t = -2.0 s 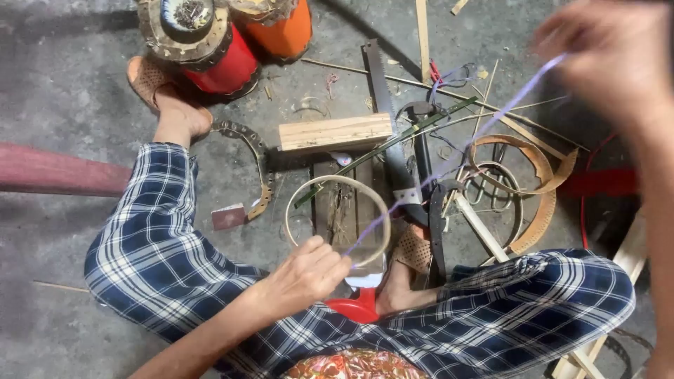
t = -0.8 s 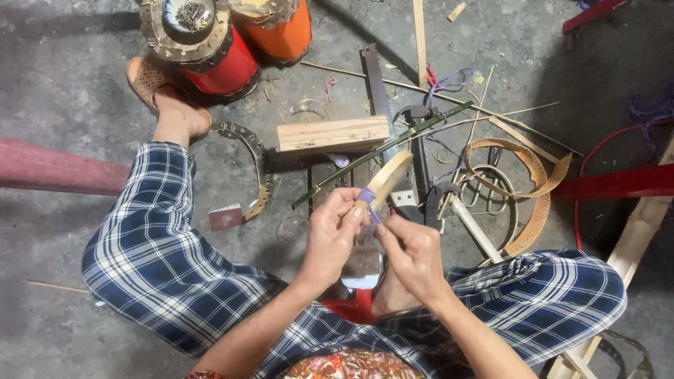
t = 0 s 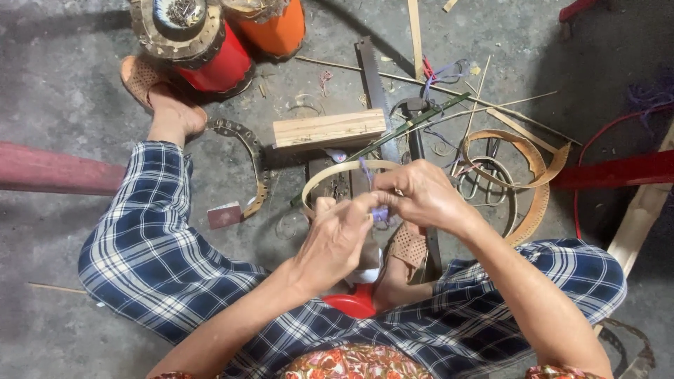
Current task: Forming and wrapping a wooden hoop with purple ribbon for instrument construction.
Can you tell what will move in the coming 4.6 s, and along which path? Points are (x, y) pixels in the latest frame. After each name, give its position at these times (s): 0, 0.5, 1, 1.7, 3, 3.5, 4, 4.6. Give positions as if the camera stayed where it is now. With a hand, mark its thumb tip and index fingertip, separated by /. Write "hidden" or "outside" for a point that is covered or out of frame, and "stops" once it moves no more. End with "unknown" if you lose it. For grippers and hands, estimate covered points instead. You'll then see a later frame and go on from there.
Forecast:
pale wooden hoop: (353, 195) (349, 195) (336, 211) (351, 167) (341, 187) (343, 195) (344, 188) (342, 190)
purple ribbon: (374, 200) (377, 214) (370, 202) (344, 197) (368, 207) (364, 210) (359, 205) (357, 207)
left hand: (366, 226)/(380, 206) (368, 232)/(371, 220) (318, 227)/(322, 228) (343, 188)/(340, 186) (358, 190)/(367, 195) (359, 191)/(369, 183) (350, 194)/(356, 183) (351, 196)/(359, 186)
right hand: (366, 195)/(382, 209) (376, 209)/(376, 210) unknown

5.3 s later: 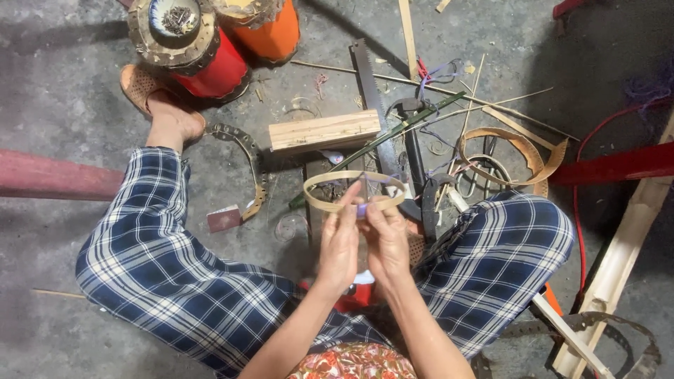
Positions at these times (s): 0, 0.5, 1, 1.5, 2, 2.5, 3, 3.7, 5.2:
pale wooden hoop: (354, 193) (352, 195) (353, 180) (356, 176) (368, 185) (374, 191) (393, 199) (382, 202) (356, 196)
purple ribbon: (362, 205) (357, 218) (363, 213) (366, 221) (364, 221) (372, 220) (376, 224) (374, 237) (390, 209)
left hand: (358, 203)/(363, 182) (361, 237)/(359, 237) (365, 227)/(346, 243) (370, 232)/(350, 239) (365, 229)/(358, 239) (371, 225)/(371, 237) (369, 225)/(380, 219) (384, 242)/(370, 248) (367, 238)/(362, 257)
right hand: (376, 200)/(377, 205) (356, 221)/(360, 229) (367, 215)/(373, 232) (382, 217)/(394, 238) (376, 226)/(389, 247) (369, 243)/(383, 265) (380, 244)/(390, 262) (371, 249)/(367, 250) (390, 238)/(394, 235)

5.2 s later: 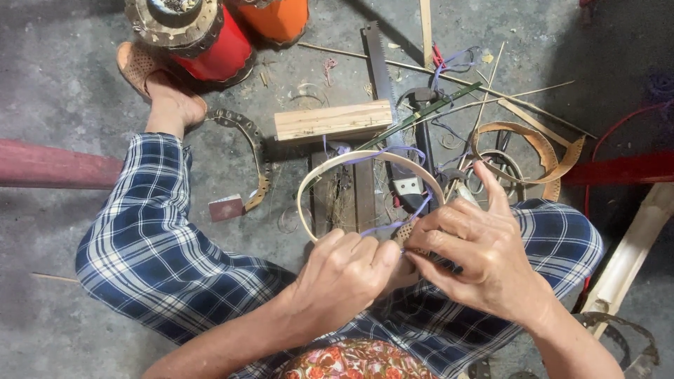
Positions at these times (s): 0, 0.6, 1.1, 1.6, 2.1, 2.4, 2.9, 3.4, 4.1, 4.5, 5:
pale wooden hoop: (370, 202) (370, 207) (389, 196) (409, 208) (414, 217) (424, 240) (389, 218) (320, 181) (329, 178) (328, 173) (325, 164)
purple ribbon: (405, 219) (380, 231) (398, 228) (378, 232) (376, 216) (370, 207) (341, 220) (302, 158) (380, 195) (355, 236) (348, 186)
left hand: (380, 248)/(374, 268) (397, 252)/(381, 261) (377, 229)/(368, 241) (390, 243)/(379, 243) (391, 248)/(389, 245) (390, 256)/(395, 251) (372, 236)/(377, 250) (334, 239)/(334, 242) (332, 220)/(348, 206) (344, 216)/(349, 203) (346, 211)/(354, 195)
right hand: (406, 252)/(410, 248) (407, 242)/(408, 247) (389, 243)/(388, 235) (365, 231)/(368, 235) (355, 192)/(359, 205) (331, 211)/(339, 218) (318, 225)/(311, 229) (379, 275)/(343, 214) (430, 253)/(423, 240) (367, 299)/(354, 292) (388, 149)/(400, 155)

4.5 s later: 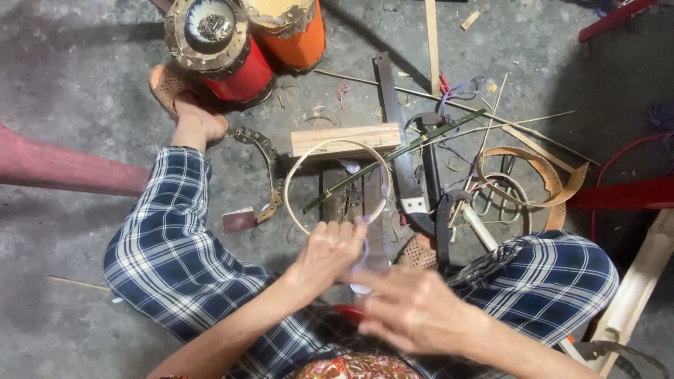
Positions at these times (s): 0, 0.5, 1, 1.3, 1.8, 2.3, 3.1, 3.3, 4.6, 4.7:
pale wooden hoop: (338, 188) (336, 179) (364, 185) (343, 172) (339, 157) (308, 142) (330, 135) (317, 134) (378, 190) (367, 195)
purple ribbon: (362, 247) (357, 200) (364, 225) (398, 205) (351, 173) (355, 194) (354, 174) (350, 175) (374, 193) (376, 195)
left hand: (352, 230)/(357, 217) (355, 224)/(363, 209) (381, 233)/(386, 221) (364, 223)/(373, 208) (361, 210)/(366, 196) (343, 176)/(342, 164) (346, 174)/(355, 154) (341, 169)/(344, 148) (371, 181)/(376, 183) (372, 184)/(375, 183)
right hand: (374, 305)/(361, 298) (395, 167)/(406, 173) (397, 206)/(385, 225) (486, 152)/(488, 159) (387, 198)/(397, 189) (384, 276)/(380, 267) (361, 213)/(385, 152) (365, 196)/(359, 203) (381, 203)/(382, 218) (381, 204)/(382, 218)

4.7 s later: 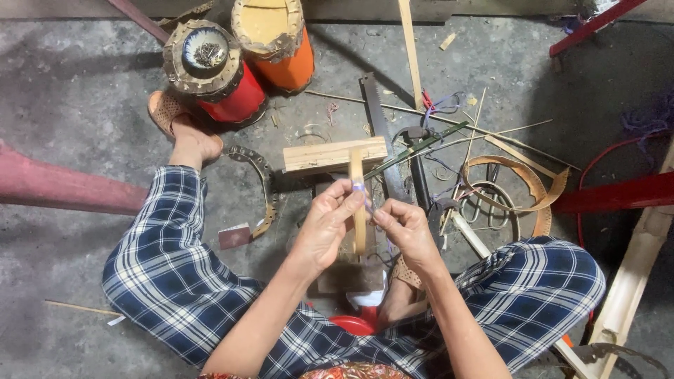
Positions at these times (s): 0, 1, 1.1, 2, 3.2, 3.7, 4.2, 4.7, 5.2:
pale wooden hoop: (358, 200) (324, 169) (319, 168) (296, 149) (351, 180) (327, 175) (362, 191) (371, 187) (358, 202)
purple ribbon: (366, 200) (369, 199) (318, 165) (329, 211) (365, 206) (321, 182) (357, 201) (374, 203) (387, 196)
left hand: (362, 189)/(365, 189) (331, 170)/(330, 167) (326, 165)/(324, 163) (309, 157)/(304, 160) (363, 216)/(364, 210) (312, 180)/(319, 180) (330, 190)/(336, 191) (351, 195)/(352, 193) (370, 227)/(369, 210)
right hand: (372, 209)/(374, 223) (432, 177)/(445, 165) (408, 208)/(403, 209) (344, 267)/(338, 267) (377, 172)/(379, 185) (399, 181)/(398, 188) (355, 221)/(361, 191) (378, 207)/(370, 215) (379, 213)/(375, 232)

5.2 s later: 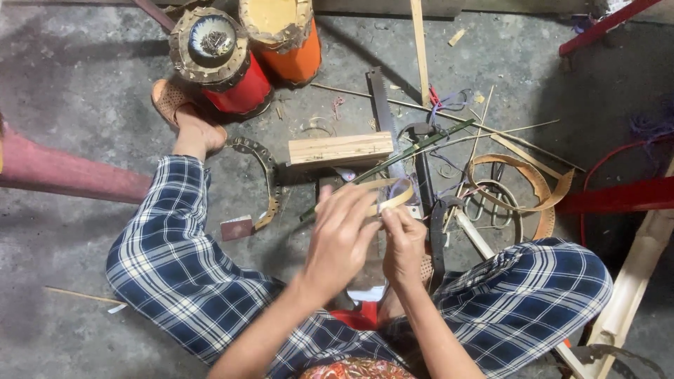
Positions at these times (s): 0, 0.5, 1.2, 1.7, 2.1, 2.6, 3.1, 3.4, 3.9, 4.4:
pale wooden hoop: (364, 198) (366, 200) (348, 215) (336, 233) (354, 223) (341, 232) (337, 220) (346, 225) (319, 229) (349, 223)
purple ribbon: (394, 193) (374, 214) (374, 203) (381, 195) (346, 200) (357, 215) (369, 222) (375, 217) (372, 218) (344, 217)
left hand: (376, 223)/(376, 206) (363, 197)/(371, 193) (386, 233)/(391, 211) (331, 218)/(338, 212) (347, 202)/(350, 200) (362, 217)/(366, 212) (370, 224)/(374, 213) (366, 229)/(370, 218) (322, 215)/(327, 206) (340, 203)/(342, 194)
right hand: (385, 209)/(380, 229) (377, 223)/(372, 220) (382, 203)/(383, 219) (501, 170)/(497, 126) (353, 231)/(355, 202) (380, 197)/(376, 207) (372, 201)/(372, 213) (399, 209)/(384, 208) (511, 130)/(495, 125) (354, 246)/(351, 229)

